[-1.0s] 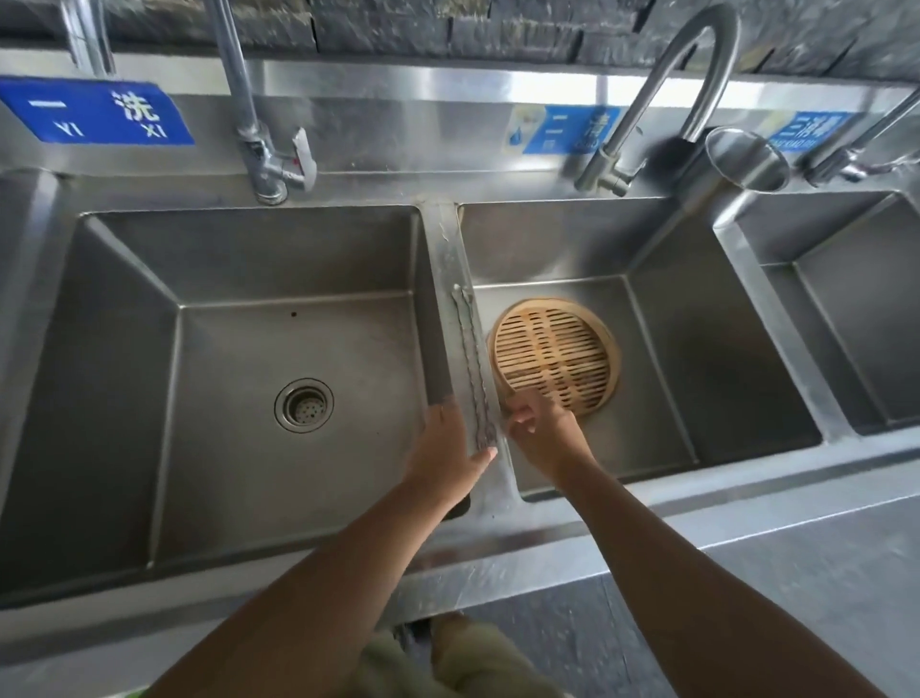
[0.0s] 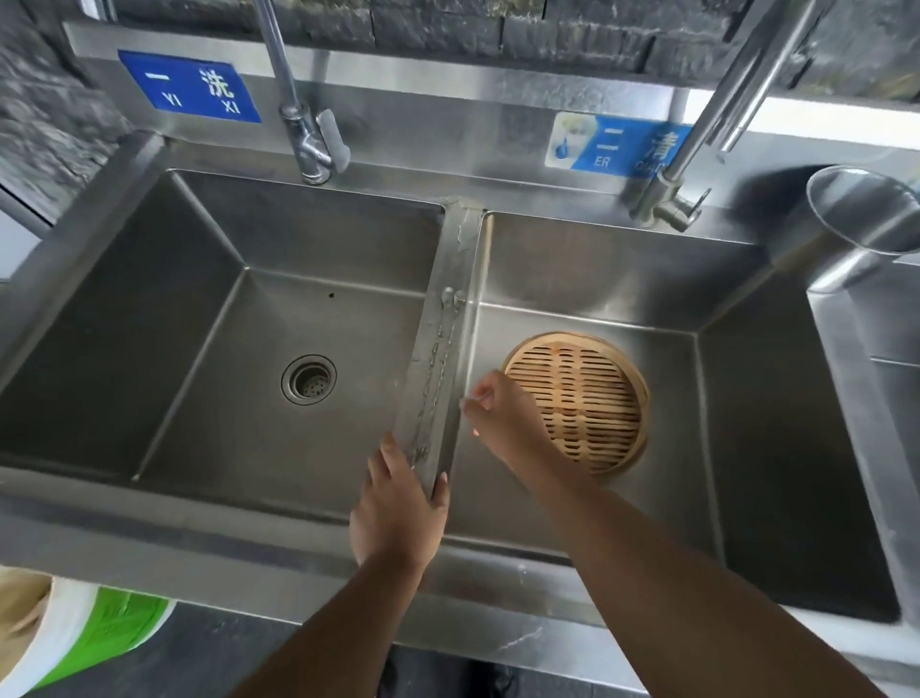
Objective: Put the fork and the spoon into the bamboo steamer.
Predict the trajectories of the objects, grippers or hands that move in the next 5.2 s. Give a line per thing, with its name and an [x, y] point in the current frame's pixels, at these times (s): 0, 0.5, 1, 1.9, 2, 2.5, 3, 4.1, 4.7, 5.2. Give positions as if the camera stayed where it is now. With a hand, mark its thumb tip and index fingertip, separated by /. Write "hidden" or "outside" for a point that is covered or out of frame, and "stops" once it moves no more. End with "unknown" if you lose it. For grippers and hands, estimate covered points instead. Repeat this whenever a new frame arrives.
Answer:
twisted metal bar spoon with fork end: [444, 379] [445, 377] [480, 379] [588, 410] [587, 405] [586, 406] [581, 406] stops
twisted metal bar spoon with fork end: [430, 377] [430, 377] [430, 377] [430, 377] [430, 377] [430, 377] [430, 377] [430, 377] [430, 377] [481, 369]
left hand: [443, 474]/[384, 438] [446, 471]/[385, 435] [449, 470]/[388, 438] [447, 470]/[402, 450] [447, 470]/[401, 449] [448, 469]/[406, 452] [449, 470]/[408, 451] [447, 469]/[404, 451] [447, 466]/[391, 441] [454, 432]/[399, 390]
right hand: [465, 397]/[471, 394] [445, 359]/[458, 368] [482, 361]/[480, 372] [589, 404]/[592, 412] [587, 398]/[588, 406] [585, 396]/[586, 405] [582, 398]/[581, 405] [523, 377]/[521, 383] [433, 373]/[456, 380] [486, 367]/[488, 382]

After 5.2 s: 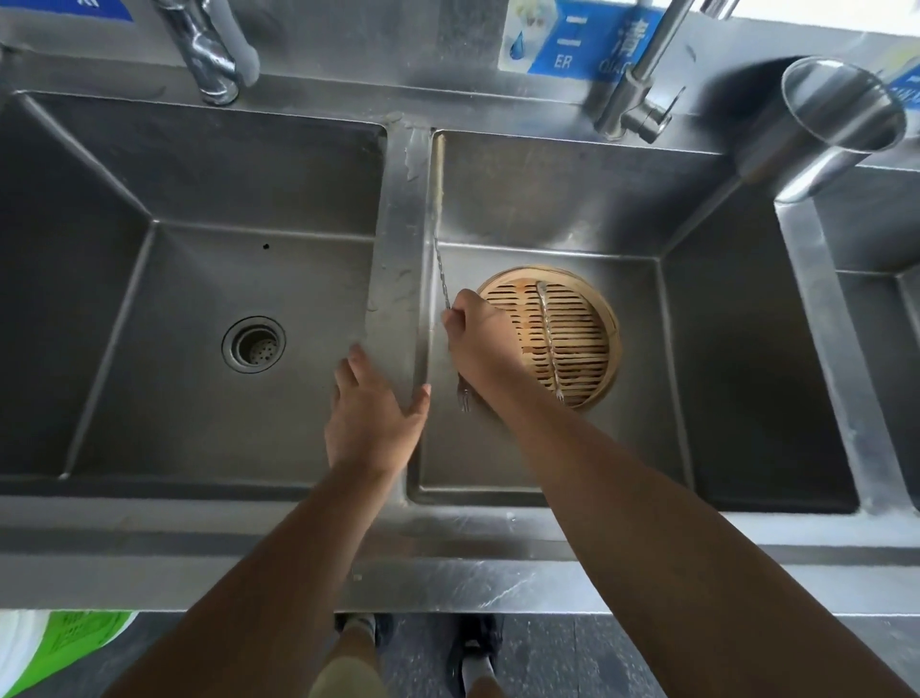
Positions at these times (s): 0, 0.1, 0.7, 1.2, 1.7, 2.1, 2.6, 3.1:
twisted metal bar spoon with fork end: [448, 312] [477, 313] [544, 337] [532, 338] [527, 341] stops
left hand: [425, 385]/[358, 345] [423, 361]/[364, 312] [419, 290]/[374, 239] [419, 288]/[378, 238] stops
right hand: [453, 310]/[457, 326] [478, 313]/[483, 327] [546, 342]/[548, 354] [535, 344]/[536, 353] [527, 341]/[528, 348] [531, 344]/[531, 348] [526, 346]/[529, 354] [524, 345]/[524, 354]

